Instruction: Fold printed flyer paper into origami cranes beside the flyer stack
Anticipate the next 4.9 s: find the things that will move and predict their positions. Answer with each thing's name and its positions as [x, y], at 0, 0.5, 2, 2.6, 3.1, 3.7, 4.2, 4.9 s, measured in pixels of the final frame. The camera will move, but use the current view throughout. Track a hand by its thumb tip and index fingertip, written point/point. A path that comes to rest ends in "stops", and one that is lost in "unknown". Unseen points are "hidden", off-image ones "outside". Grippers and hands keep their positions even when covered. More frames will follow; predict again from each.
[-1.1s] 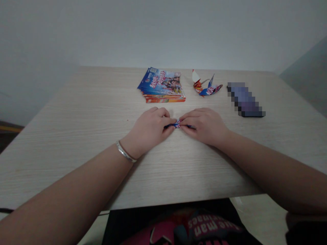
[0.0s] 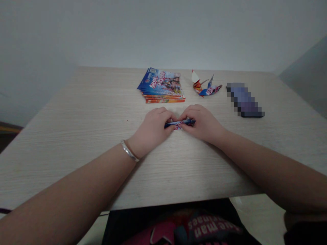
partly folded blue flyer paper: [179, 125] [178, 126] [179, 125] [179, 124] [179, 117] [176, 116] [177, 120] [179, 120]
left hand: [175, 126]/[174, 123] [176, 126]/[174, 128] [156, 122]/[155, 126] [175, 124]/[172, 125] [178, 120]/[173, 120] [180, 120]/[179, 120] stops
right hand: [180, 124]/[179, 124] [180, 127]/[180, 127] [186, 124]/[188, 126] [182, 125]/[182, 122] [176, 123]/[184, 117] [180, 122]/[179, 116] [178, 122]/[183, 122] [178, 122]/[183, 121]

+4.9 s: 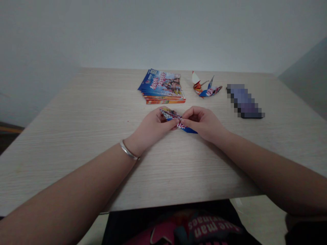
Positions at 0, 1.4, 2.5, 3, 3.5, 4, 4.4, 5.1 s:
left hand: [181, 121]/[178, 121] [179, 125]/[173, 123] [175, 118]/[174, 125] [170, 122]/[171, 121] [175, 128]/[176, 126] [180, 142]/[182, 122] [179, 140]/[183, 124] [178, 136]/[180, 125]
right hand: [178, 122]/[183, 122] [182, 123]/[185, 124] [180, 122]/[182, 121] [184, 123]/[181, 123] [185, 124]/[181, 124] [187, 123]/[182, 123] [188, 128]/[184, 123] [184, 127]/[179, 119]

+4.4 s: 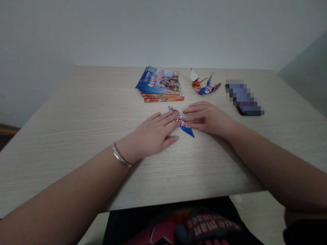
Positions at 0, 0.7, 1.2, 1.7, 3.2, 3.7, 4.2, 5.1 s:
partly folded blue flyer paper: [181, 121] [180, 122] [180, 123] [178, 125] [178, 124] [179, 125] [178, 127] [178, 129]
left hand: [177, 139]/[182, 123] [177, 135]/[179, 124] [178, 132]/[179, 120] [174, 130]/[177, 126] [175, 130]/[173, 125] [176, 129]/[171, 129] [176, 128]/[173, 125] [175, 128]/[170, 129]
right hand: [186, 127]/[183, 122] [183, 126]/[177, 118] [186, 130]/[182, 129] [187, 132]/[178, 128] [184, 124]/[183, 125] [184, 127]/[181, 127] [181, 126]/[182, 125] [179, 125]/[182, 128]

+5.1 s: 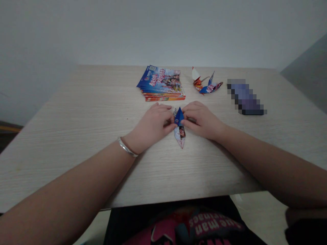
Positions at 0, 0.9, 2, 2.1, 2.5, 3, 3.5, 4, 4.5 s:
left hand: [177, 126]/[171, 127] [175, 125]/[176, 117] [177, 124]/[173, 127] [176, 124]/[172, 127] [175, 124]/[174, 117] [175, 124]/[175, 112] [175, 126]/[173, 125] [175, 123]/[173, 123] [176, 123]/[173, 126]
right hand: [181, 123]/[184, 125] [181, 121]/[183, 120] [181, 121]/[183, 122] [181, 120]/[184, 123] [180, 119]/[184, 121] [181, 122]/[184, 122] [181, 124]/[179, 124] [181, 123]/[178, 122] [180, 119]/[184, 123]

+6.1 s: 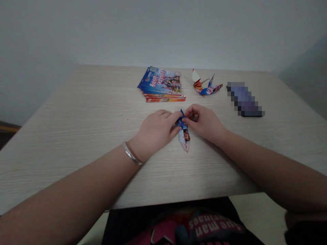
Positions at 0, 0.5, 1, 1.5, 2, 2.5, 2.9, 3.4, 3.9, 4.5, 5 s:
partly folded blue flyer paper: [183, 131] [187, 128] [186, 129] [183, 129] [182, 129] [183, 130] [183, 129] [183, 128] [180, 124] [185, 125] [185, 128]
left hand: [179, 128]/[179, 119] [178, 127]/[181, 122] [178, 126]/[180, 121] [180, 125]/[178, 122] [180, 127]/[176, 123] [179, 127]/[176, 121] [179, 127]/[181, 117] [179, 128]/[179, 116] [173, 120]/[174, 120] [175, 124]/[177, 125] [180, 130]/[179, 128]
right hand: [184, 121]/[185, 119] [184, 119]/[183, 117] [183, 119]/[182, 119] [183, 120]/[181, 120] [181, 125]/[181, 122] [181, 127]/[182, 123] [182, 126]/[184, 115] [184, 126]/[179, 121] [186, 126]/[182, 126] [190, 132]/[179, 128] [188, 128]/[185, 128]

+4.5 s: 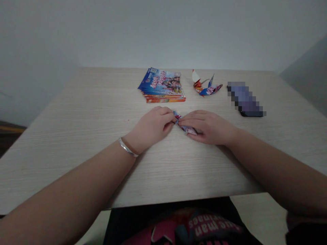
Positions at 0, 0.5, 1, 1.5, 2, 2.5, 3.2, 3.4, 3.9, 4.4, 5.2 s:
left hand: [173, 123]/[176, 124] [178, 129]/[177, 127] [177, 131]/[176, 127] [178, 129]/[176, 130] [179, 126]/[174, 130] stops
right hand: [188, 131]/[178, 127] [186, 127]/[184, 127] [187, 126]/[185, 127] [183, 128]/[185, 127] [183, 124]/[185, 125] [182, 123]/[181, 115] [180, 123]/[180, 120] [181, 123]/[180, 120] [182, 123]/[182, 123] [180, 126]/[183, 122] [182, 121]/[182, 119]

